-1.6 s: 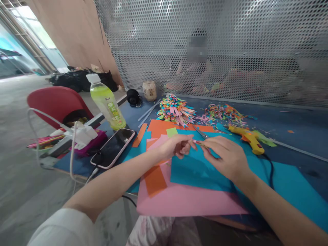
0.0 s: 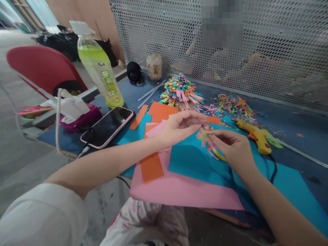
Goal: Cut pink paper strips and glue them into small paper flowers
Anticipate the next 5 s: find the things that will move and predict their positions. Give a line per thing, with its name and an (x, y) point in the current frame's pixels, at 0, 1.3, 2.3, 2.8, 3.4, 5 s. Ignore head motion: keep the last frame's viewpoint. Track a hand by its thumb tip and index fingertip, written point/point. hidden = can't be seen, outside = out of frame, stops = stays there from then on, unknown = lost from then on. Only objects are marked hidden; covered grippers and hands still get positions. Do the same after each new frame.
pink and green paper flower: (204, 135) (206, 128) (192, 141) stops
short pink paper strip: (206, 126) (187, 112) hidden hidden hidden (187, 112)
left hand: (202, 127)/(207, 120) (186, 125)/(190, 124) (179, 126)/(184, 120) (179, 123)/(186, 118) (180, 124)/(186, 123) (188, 116)/(189, 116)

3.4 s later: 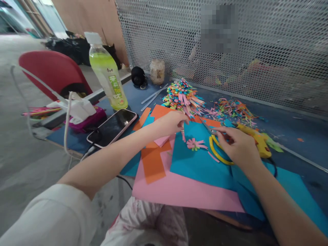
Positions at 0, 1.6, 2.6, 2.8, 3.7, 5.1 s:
yellow hot glue gun: (256, 138) hidden (234, 114) (234, 114) (244, 115) (254, 132)
short pink paper strip: hidden (188, 115) (191, 118) (191, 118) (194, 121) (210, 138)
left hand: (181, 127)/(187, 125) (189, 119)/(190, 119) (192, 122)/(193, 121) (192, 122)/(192, 121) (197, 122)/(194, 122) (192, 151)/(209, 138)

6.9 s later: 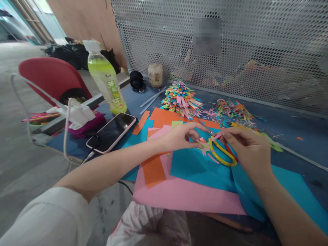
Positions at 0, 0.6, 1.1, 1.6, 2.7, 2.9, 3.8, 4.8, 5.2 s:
pink and green paper flower: (205, 146) (205, 148) (205, 148) (205, 147) (205, 144) (204, 143) (203, 139) (203, 142) (194, 135)
short pink paper strip: (217, 136) (212, 140) (211, 140) (211, 139) (211, 136) (211, 134) (209, 135) hidden hidden
left hand: (204, 148)/(207, 133) (204, 150)/(207, 132) (203, 150)/(207, 133) (203, 149)/(207, 133) (203, 146)/(206, 132) (203, 145)/(205, 131) (200, 141)/(203, 130) (198, 143)/(206, 134) (194, 137)/(201, 130)
right hand: (223, 132)/(221, 134) (215, 138)/(214, 140) (213, 137)/(211, 142) (213, 137)/(211, 141) (211, 139)/(211, 137) (214, 137)/(214, 135) (213, 139)/(210, 138) (210, 144)/(208, 142) (248, 135)/(248, 136)

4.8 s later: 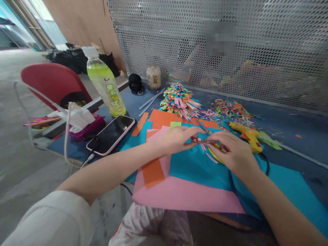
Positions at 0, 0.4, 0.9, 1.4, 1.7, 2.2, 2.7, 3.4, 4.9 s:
pink and green paper flower: (201, 141) (192, 135) (194, 136) (195, 130) (200, 127) (202, 125) (201, 125) (199, 123) (192, 121)
yellow hot glue gun: (248, 133) (248, 133) (249, 133) (268, 108) (249, 116) (247, 115) (246, 116) (246, 116) (248, 131)
left hand: (196, 143)/(204, 134) (192, 137)/(199, 130) (195, 138)/(200, 130) (194, 132)/(200, 123) (190, 127)/(199, 123) (192, 127)/(198, 123) (193, 127)/(198, 122) (192, 126)/(197, 121) (190, 125)/(191, 110)
right hand: (208, 144)/(206, 142) (246, 134)/(246, 135) (237, 133)/(254, 141) (253, 123)/(272, 125) (240, 132)/(258, 123) (239, 130)/(255, 123) (245, 132)/(251, 119) (244, 130)/(254, 120) (241, 130)/(255, 136)

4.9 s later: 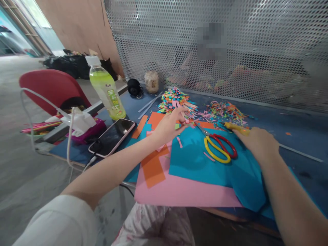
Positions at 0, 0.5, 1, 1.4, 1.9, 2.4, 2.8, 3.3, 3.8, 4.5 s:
pink and green paper flower: (189, 122) (196, 134) (198, 136) (198, 136) (201, 137) (201, 136) (202, 136) (203, 135) stops
left hand: (188, 126)/(187, 112) (195, 136)/(192, 117) (195, 138)/(197, 121) (195, 138)/(201, 128) (195, 139)/(201, 132) (195, 139)/(200, 132) (196, 139)/(202, 131) (195, 138)/(201, 131) (195, 137)/(200, 128) (195, 136)/(200, 128)
right hand: (235, 129)/(248, 134) (206, 141)/(203, 129) (207, 140)/(206, 126) (205, 141)/(207, 129) (205, 142)/(205, 135) (206, 141)/(205, 136) (209, 143)/(215, 128) (215, 138)/(225, 123) (220, 134)/(227, 119) (223, 131)/(231, 124)

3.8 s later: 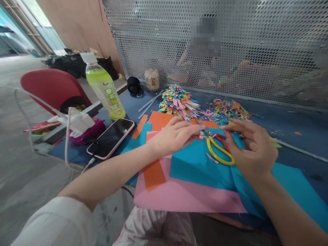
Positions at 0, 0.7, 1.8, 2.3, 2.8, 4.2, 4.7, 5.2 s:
left hand: (197, 138)/(203, 129) (197, 137)/(203, 128) (197, 137)/(202, 129) (197, 136)/(201, 130) (197, 136)/(200, 130) (196, 143)/(204, 142) stops
right hand: (225, 135)/(232, 119) (228, 132)/(237, 124) (229, 141)/(227, 124) outside/(247, 168) (257, 200)/(218, 168) (213, 149)/(213, 143) stops

